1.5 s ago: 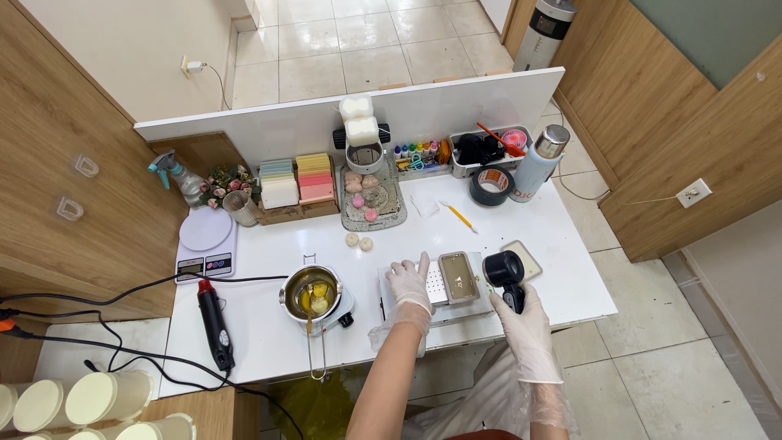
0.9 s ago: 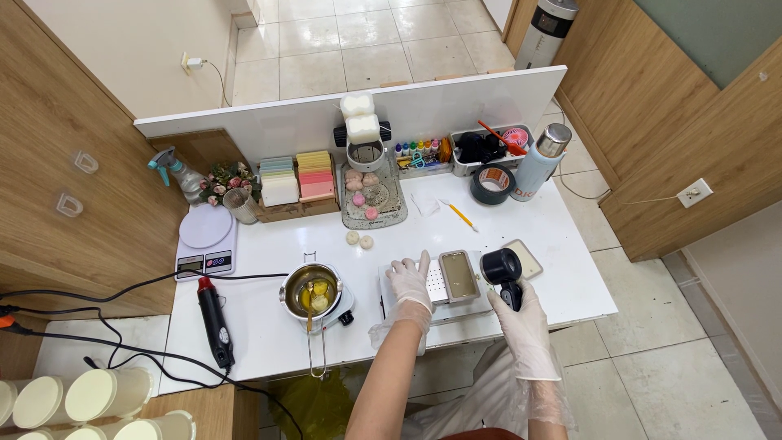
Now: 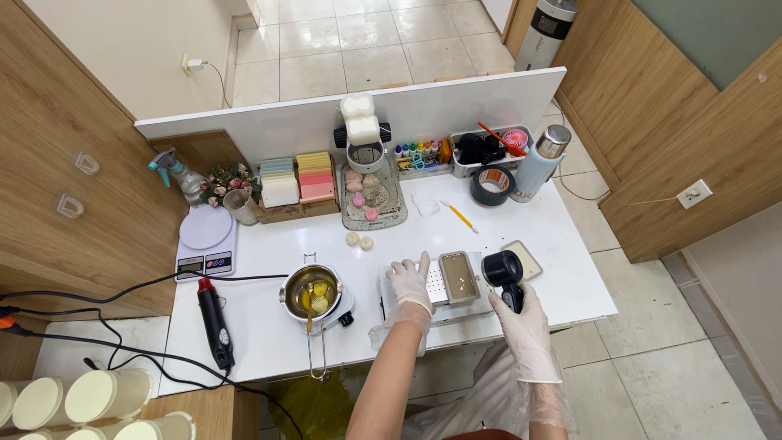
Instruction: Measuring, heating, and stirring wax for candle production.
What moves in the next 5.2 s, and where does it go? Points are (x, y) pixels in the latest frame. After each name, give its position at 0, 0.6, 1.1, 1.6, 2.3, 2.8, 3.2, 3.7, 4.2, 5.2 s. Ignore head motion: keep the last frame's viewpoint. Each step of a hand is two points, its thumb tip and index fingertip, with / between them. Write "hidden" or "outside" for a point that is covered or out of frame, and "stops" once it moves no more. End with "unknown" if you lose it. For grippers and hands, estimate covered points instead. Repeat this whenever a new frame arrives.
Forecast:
left hand: (427, 308)/(423, 250) (429, 309)/(423, 250) (429, 310)/(422, 251) (422, 293)/(422, 250) (417, 282)/(423, 251) (416, 281)/(422, 250) (416, 280)/(422, 249) (415, 284)/(422, 251) (422, 291)/(423, 250) (431, 306)/(424, 249)
right hand: (491, 296)/(515, 282) (492, 296)/(514, 285) (493, 297)/(513, 284) (493, 299)/(514, 285) (490, 293)/(512, 279) (490, 292)/(510, 277) (477, 293)/(496, 279) (483, 292)/(504, 277) (495, 291)/(517, 279) (496, 291)/(518, 279)

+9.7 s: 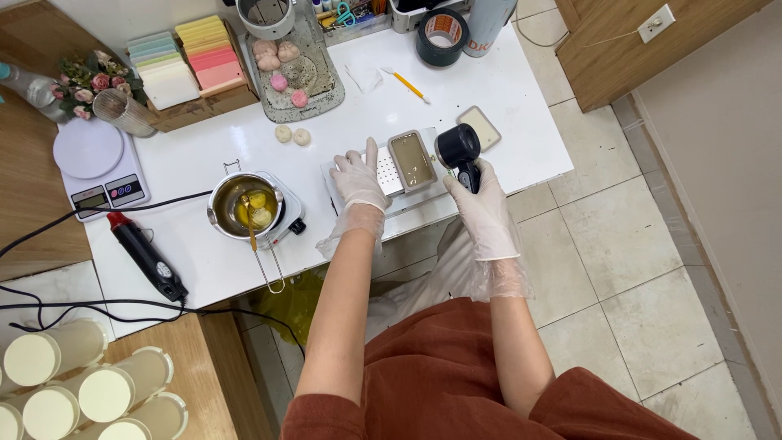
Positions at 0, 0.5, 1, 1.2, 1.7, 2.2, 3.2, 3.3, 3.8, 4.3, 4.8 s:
black handheld fan: (462, 158) (463, 158) (463, 158) (466, 157) (473, 157) (475, 157) (464, 160) (467, 160) (463, 161) (457, 163) (469, 130)
left hand: (387, 202)/(368, 136) (383, 200)/(367, 136) (381, 198)/(367, 136) (382, 199)/(367, 136) (385, 201)/(367, 136) (387, 203)/(367, 136) (385, 201)/(368, 136) (384, 200)/(368, 136) (387, 204)/(367, 138) (384, 202)/(365, 137) (372, 178)/(372, 136)
right hand: (445, 179)/(468, 161) (447, 179)/(470, 162) (447, 179)/(469, 162) (449, 178)/(472, 161) (456, 178)/(479, 161) (457, 177)/(480, 162) (449, 181)/(473, 164) (450, 181)/(474, 164) (448, 182)/(472, 165) (443, 183)/(464, 165) (454, 147)/(464, 134)

